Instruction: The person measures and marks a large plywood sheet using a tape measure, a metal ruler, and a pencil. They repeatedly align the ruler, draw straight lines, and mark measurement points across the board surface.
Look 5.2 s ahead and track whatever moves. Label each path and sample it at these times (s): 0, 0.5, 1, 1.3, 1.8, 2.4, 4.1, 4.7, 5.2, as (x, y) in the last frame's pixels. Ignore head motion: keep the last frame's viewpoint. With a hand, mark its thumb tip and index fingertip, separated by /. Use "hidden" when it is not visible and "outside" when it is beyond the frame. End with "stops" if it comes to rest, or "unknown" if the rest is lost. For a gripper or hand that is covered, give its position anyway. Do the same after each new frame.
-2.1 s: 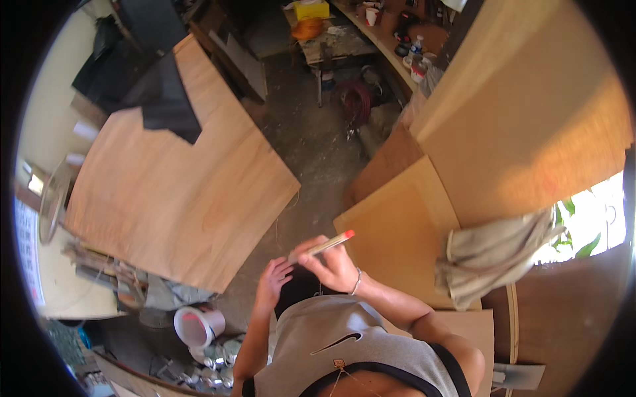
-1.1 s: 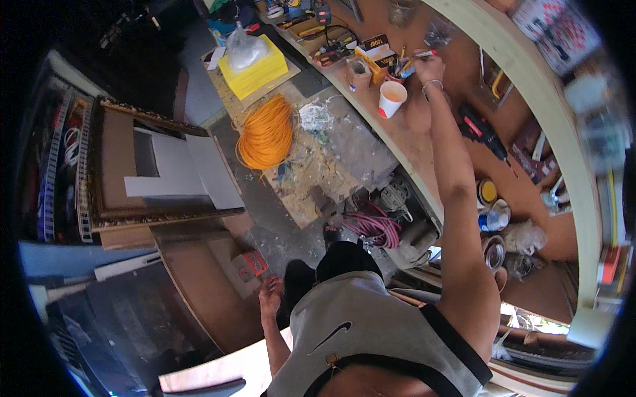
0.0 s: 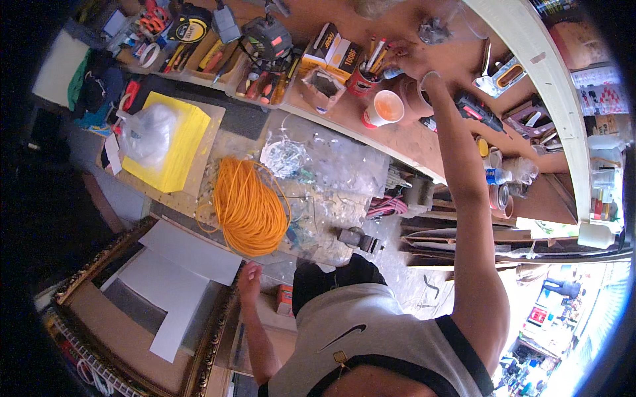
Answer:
yellow pencil: hidden (372, 81) (399, 83) (466, 167) (491, 293) (493, 333) (523, 341) hidden hidden
left hand: (259, 268)/(254, 262) (261, 257)/(255, 252) (270, 254)/(266, 248) (339, 221)/(336, 208) (487, 288)/(491, 284) (499, 324)/(498, 323) (531, 325)/(530, 324) (514, 320)/(516, 319) (488, 378)/(486, 377)
right hand: (386, 55)/(386, 49) (374, 85)/(374, 74) (423, 91)/(424, 85) (489, 178)/(484, 170) (493, 300)/(492, 297) (492, 337)/(491, 335) (523, 343)/(524, 338) (483, 378)/(479, 375) (478, 377)/(480, 373)

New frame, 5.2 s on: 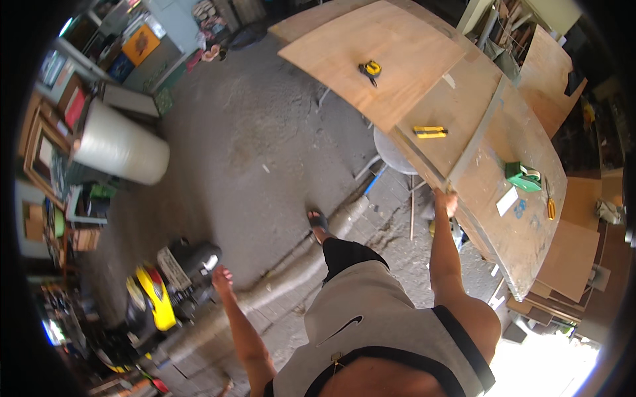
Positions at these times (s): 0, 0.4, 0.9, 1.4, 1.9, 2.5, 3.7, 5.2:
yellow pencil: hidden hidden (299, 90) (294, 66) (284, 61) (279, 59) (279, 59) (371, 18)
long metal ruler: (479, 131) (461, 101) (342, 44) (350, 39) (340, 41) (336, 44) (336, 44) (342, 43)
left hand: (217, 269)/(221, 267) (239, 164)/(240, 167) (272, 25)/(274, 26) (350, 19)/(348, 15) (369, 23)/(364, 19) (365, 21)/(361, 18) (364, 17)/(364, 18) (330, 34)/(344, 27)
right hand: (430, 185)/(448, 193) (391, 180)/(407, 183) (286, 89)/(301, 90) (279, 63)/(299, 64) (277, 61)/(290, 59) (276, 61)/(284, 57) (276, 62)/(285, 56) (371, 13)/(369, 20)

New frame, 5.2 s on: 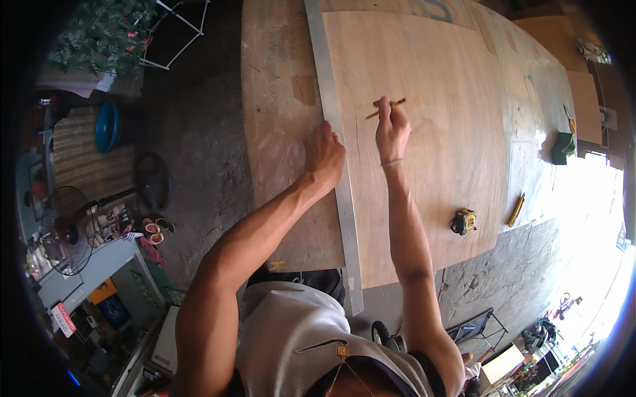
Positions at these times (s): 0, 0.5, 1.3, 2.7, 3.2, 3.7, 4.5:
yellow pencil: (386, 108) (339, 24) (337, 15) (363, 230) (374, 295) (346, 38) (362, 184)
long metal ruler: (337, 144) (333, 118) (334, 118) (340, 184) (340, 190) (334, 146) (339, 166)
left hand: (336, 174)/(330, 133) (333, 176)/(333, 140) (337, 168)/(335, 161) (329, 174)/(327, 135) (329, 171)/(325, 134) (333, 173)/(332, 140) (334, 175)/(331, 133)
right hand: (380, 99)/(375, 104) (324, 23)/(334, 21) (322, 15)/(330, 14) (364, 230)/(363, 233) (373, 297)/(373, 296) (345, 35)/(342, 34) (362, 184)/(358, 184)

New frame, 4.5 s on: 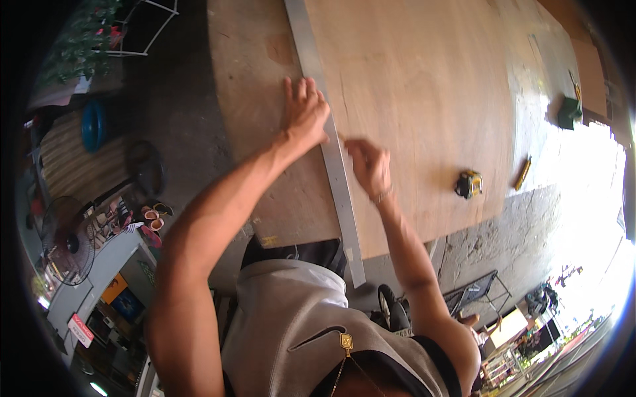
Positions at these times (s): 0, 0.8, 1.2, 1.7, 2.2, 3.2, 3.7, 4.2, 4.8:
yellow pencil: (353, 145) (363, 266) (429, 282) (497, 227) (499, 197) (489, 193) stops
long metal ruler: (326, 127) (329, 174) (400, 202) (424, 242) (417, 222) (425, 212) stops
left hand: (322, 137)/(315, 92) (315, 104)/(302, 66) (330, 49)/(328, 50) (375, 241)/(372, 236) (386, 234)/(375, 237) (360, 213)/(350, 222) (361, 218)/(347, 226) (359, 213)/(348, 220) (378, 213)/(347, 223)
right hand: (353, 146)/(349, 146) (344, 272)/(355, 275) (412, 286)/(422, 289) (488, 237)/(495, 234) (491, 209)/(497, 207) (484, 206)/(489, 202) stops

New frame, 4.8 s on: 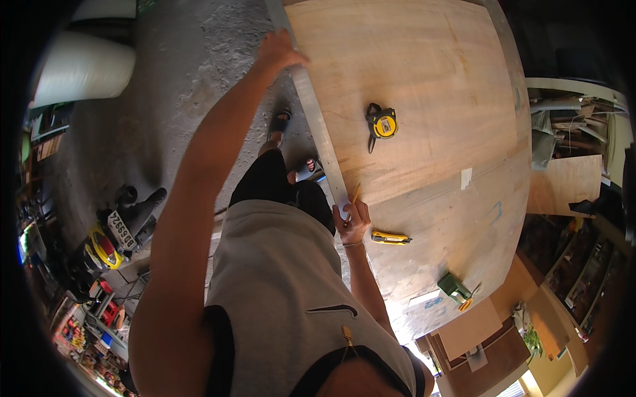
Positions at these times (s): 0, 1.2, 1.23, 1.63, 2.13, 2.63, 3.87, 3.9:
yellow pencil: (354, 200) (331, 34) (329, 29) (304, 13) (336, 122) (369, 234) (280, 260) (274, 263)
long metal ruler: (312, 111) (313, 103) (312, 101) (307, 94) (316, 120) (320, 140) (413, 180) (413, 190)
left hand: (301, 62)/(284, 37) (311, 116)/(289, 68) (312, 115)/(290, 68) (305, 111)/(289, 67) (309, 110)/(287, 62) (306, 106)/(285, 58) (368, 148)/(385, 138) (369, 153)/(381, 143)
right hand: (337, 206)/(345, 208) (317, 31)/(312, 31) (314, 21)/(309, 23) (295, 10)/(297, 12) (329, 117)/(333, 124) (357, 229)/(361, 231) (272, 240)/(275, 257) (269, 241)/(271, 259)

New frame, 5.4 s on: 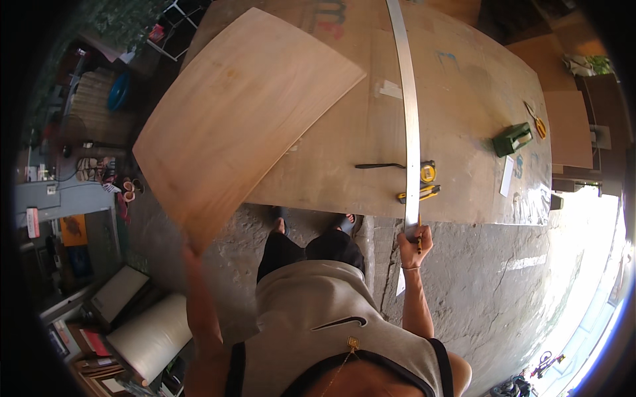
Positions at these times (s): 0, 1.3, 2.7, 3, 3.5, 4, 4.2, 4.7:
yellow pencil: (419, 234) (304, 254) (268, 242) (269, 244) (267, 244) (267, 247) (266, 247) (273, 242)
long metal ruler: (411, 124) (261, 130) (204, 181) (204, 181) (204, 180) (210, 186) (211, 187) (223, 197)
rectangular plywood sheet: (240, 117) (257, 136) (207, 146) stops
left hand: (187, 238)/(195, 238) (161, 130)/(170, 134) (180, 134)/(172, 137) (182, 134)/(173, 137) (181, 133)/(174, 136) (184, 147)/(176, 137) (186, 149)/(176, 135) (189, 157)/(182, 146)
right hand: (401, 233)/(415, 236) (291, 252)/(297, 255) (262, 252)/(260, 244) (265, 252)/(261, 242) (265, 254)/(261, 248) (266, 254)/(263, 251) (265, 253)/(261, 250) (270, 258)/(267, 248)

